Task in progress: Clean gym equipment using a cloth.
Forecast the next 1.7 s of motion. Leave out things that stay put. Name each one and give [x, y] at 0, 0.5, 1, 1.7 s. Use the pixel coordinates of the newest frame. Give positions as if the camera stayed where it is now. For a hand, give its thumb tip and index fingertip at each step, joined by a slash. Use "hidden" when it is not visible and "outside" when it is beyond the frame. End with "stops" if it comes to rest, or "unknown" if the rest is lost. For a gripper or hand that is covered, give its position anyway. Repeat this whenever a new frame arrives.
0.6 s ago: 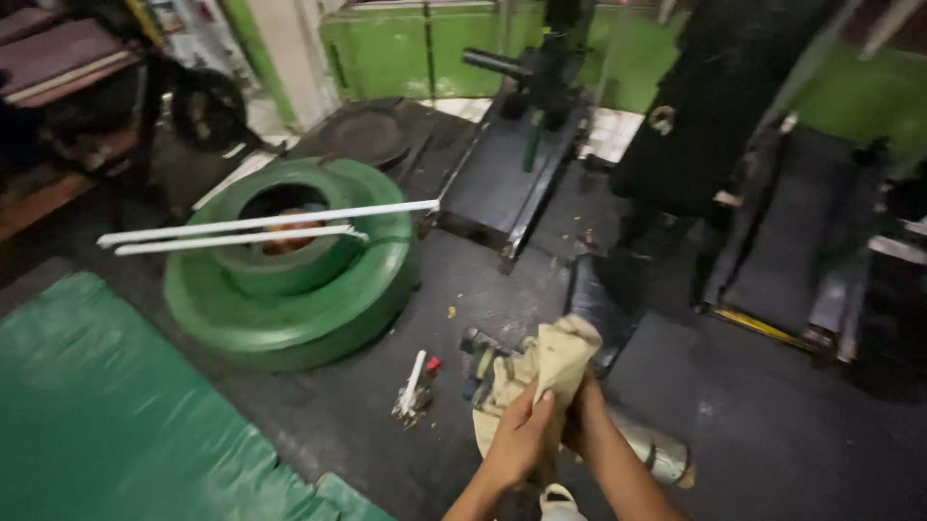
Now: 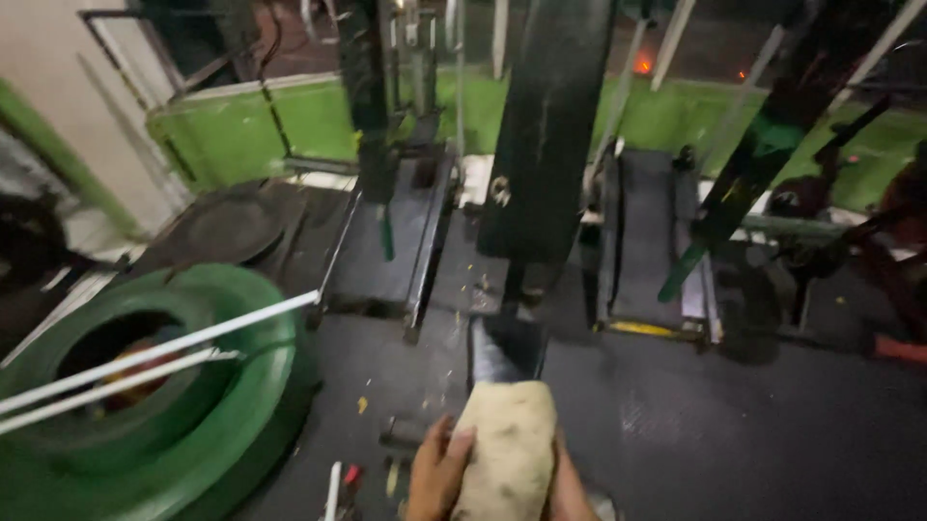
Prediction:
beige cleaning cloth: [507, 449] [519, 457] [537, 382] [607, 104]
left hand: [467, 431]/[452, 417] [496, 465]/[494, 444] [533, 378]/[520, 361] [539, 110]/[488, 83]
right hand: [555, 474]/[512, 477] [534, 468]/[505, 465] [563, 388]/[601, 352] [628, 86]/[656, 74]

